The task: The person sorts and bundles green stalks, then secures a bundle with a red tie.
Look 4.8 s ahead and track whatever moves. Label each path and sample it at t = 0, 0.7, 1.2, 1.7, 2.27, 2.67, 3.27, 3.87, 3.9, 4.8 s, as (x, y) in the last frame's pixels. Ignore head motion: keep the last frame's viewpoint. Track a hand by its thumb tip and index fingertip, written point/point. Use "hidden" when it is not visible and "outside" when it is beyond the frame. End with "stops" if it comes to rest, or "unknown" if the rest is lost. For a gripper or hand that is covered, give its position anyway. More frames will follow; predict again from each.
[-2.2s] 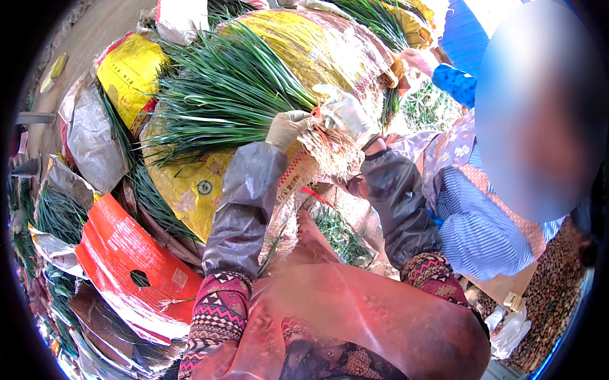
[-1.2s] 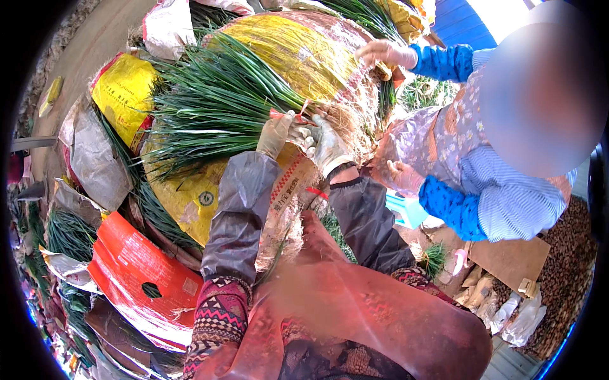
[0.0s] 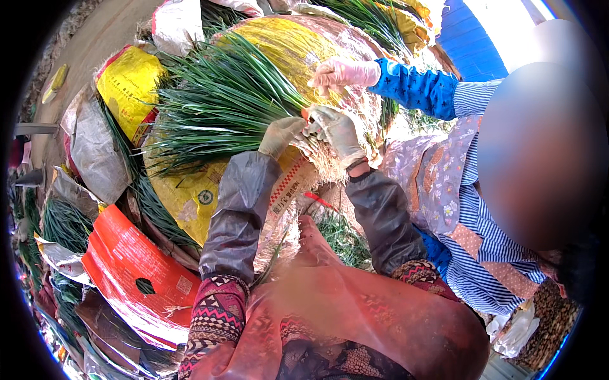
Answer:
right hand: (313, 115)/(309, 111) (320, 134)/(318, 127) (316, 97)/(311, 92) (337, 95)/(333, 92) (283, 134)/(278, 132) (320, 139)/(325, 138) (291, 129)/(292, 135) (320, 113)/(320, 111) (318, 119)/(322, 116) (319, 110)/(315, 116)

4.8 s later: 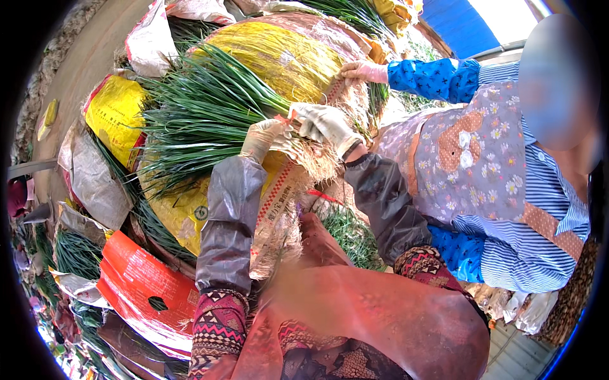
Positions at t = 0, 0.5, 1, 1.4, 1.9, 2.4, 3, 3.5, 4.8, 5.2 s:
large bundle of green onions: (225, 114) (222, 114) (217, 116) (222, 114) (225, 110) (228, 97) (224, 95) (224, 102) (232, 99) (248, 105)
red plastic tie: (285, 119) (287, 118) (290, 114) (292, 111) (302, 103) (317, 73) (310, 76) (313, 82) (310, 129) (336, 133)
left hand: (282, 122)/(287, 127) (283, 122)/(287, 125) (281, 123)/(286, 124) (284, 120)/(287, 123) (284, 126)/(289, 94) (297, 121)/(311, 75) (293, 101)/(306, 77) (294, 123)/(303, 78) (299, 123)/(307, 85) (320, 124)/(326, 96)
right hand: (297, 109)/(296, 116) (290, 134)/(298, 135) (285, 126)/(288, 117) (292, 116)/(292, 109) (307, 92)/(314, 96) (323, 59)/(322, 67) (315, 81)/(316, 81) (319, 84)/(319, 87) (341, 111)/(340, 129) (398, 149)/(394, 136)

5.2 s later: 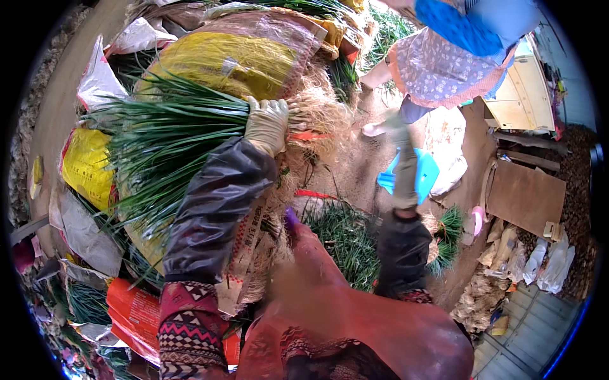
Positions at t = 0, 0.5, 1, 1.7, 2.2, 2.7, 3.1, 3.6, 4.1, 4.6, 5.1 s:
large bundle of green onions: (202, 128) (205, 127) (203, 123) (187, 139) (184, 135) (191, 122) (187, 137) (191, 143) (204, 50) (226, 62) (193, 79)
red plastic tie: (303, 137) (283, 141) (278, 144) (268, 143) (274, 149) (267, 149) (265, 150) (264, 163) (278, 117) (278, 117) (272, 131)
left hand: (283, 131)/(284, 98) (280, 134)/(271, 100) (281, 143)/(273, 106) (251, 140)/(250, 104) (253, 135)/(249, 96) (257, 123)/(263, 91) (247, 152)/(252, 119) (241, 183)/(246, 175) (253, 121)/(258, 111) unknown
right hand: (372, 147)/(366, 131) (329, 94)/(318, 81) (346, 98)/(340, 87) (292, 183)/(294, 179) (267, 180)/(268, 182) (259, 188)/(260, 189) (302, 143)/(311, 117) (258, 146)/(267, 124) (276, 97)/(298, 61) (281, 127)/(285, 94) (289, 234)/(291, 221)

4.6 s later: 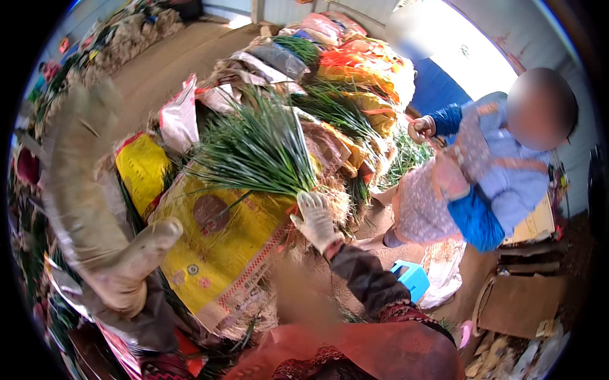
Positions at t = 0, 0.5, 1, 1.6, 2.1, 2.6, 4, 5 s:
large bundle of green onions: (271, 161) (256, 159) stops
red plastic tie: (428, 139) (428, 139) (428, 139) (428, 139) (197, 220) (199, 245) (213, 269) (211, 283)
left hand: (175, 200)/(121, 120) (98, 266)/(44, 221) (151, 315)/(141, 305) (187, 314)/(183, 307) (216, 244)/(205, 222) (192, 258)/(195, 256) (200, 259)/(210, 260) (191, 286)/(199, 284)
right hand: (294, 216)/(302, 194) (279, 291)/(283, 284) (215, 272)/(194, 265) (207, 293)/(204, 284) (243, 215)/(243, 206) (230, 220)/(224, 220) (270, 245)/(267, 237) (233, 248)/(232, 239)

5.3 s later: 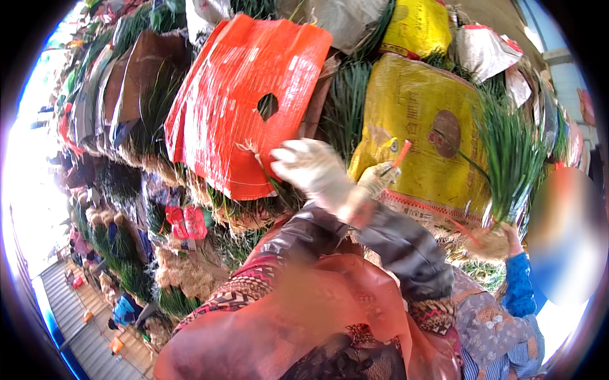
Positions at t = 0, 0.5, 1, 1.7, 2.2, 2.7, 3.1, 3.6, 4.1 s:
red plastic tie: (403, 154) (412, 167) (427, 195) (472, 208) (478, 217) (480, 216) (453, 211) (495, 204) (470, 212)
single green onion: (271, 179) (492, 106) (452, 187) stops
left hand: (397, 169)/(400, 166) (402, 174)/(406, 171) (408, 173)/(413, 177) (432, 199)/(432, 197) (429, 208)/(429, 205) (428, 205)/(427, 202) (438, 207)/(437, 206) (435, 182)/(432, 186) (439, 183)/(436, 189)
right hand: (306, 180)/(292, 171) (475, 143)/(481, 124) (450, 212)/(453, 222) (452, 203)/(452, 196) (434, 207)/(436, 194) (432, 206)/(430, 198) (456, 203)/(456, 187) (468, 205)/(464, 199) (494, 200)/(491, 200)

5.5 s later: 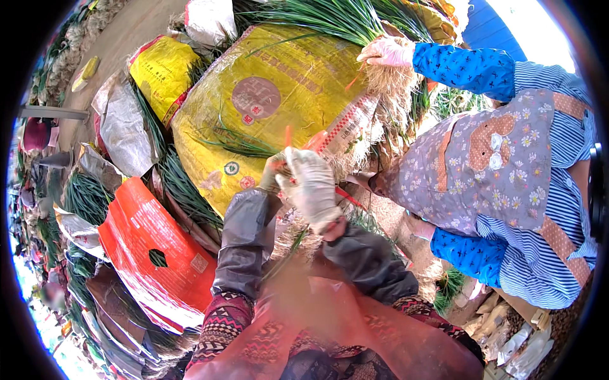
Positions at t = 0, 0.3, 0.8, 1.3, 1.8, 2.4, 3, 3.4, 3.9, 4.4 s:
red plastic tie: (288, 141) (275, 153) (272, 152) (244, 155) (280, 150) (301, 142) (300, 170) (306, 170) (304, 168) (306, 158)
left hand: (293, 155)/(295, 153) (297, 153)/(299, 154) (280, 143)/(291, 146) (285, 152)/(287, 143) (289, 152)/(287, 136) (296, 155)/(301, 155) (296, 156)/(300, 155) (300, 155)/(301, 157) (298, 159)/(300, 163) (297, 157)/(300, 153)
right hand: (291, 169)/(294, 147) (299, 132)/(283, 121) (307, 150)/(309, 146) (270, 157)/(265, 147) (295, 177)/(293, 166) (317, 129)/(317, 126) (310, 152)/(310, 149) (308, 147)/(307, 150) (308, 147)/(301, 146) (308, 152)/(303, 140)

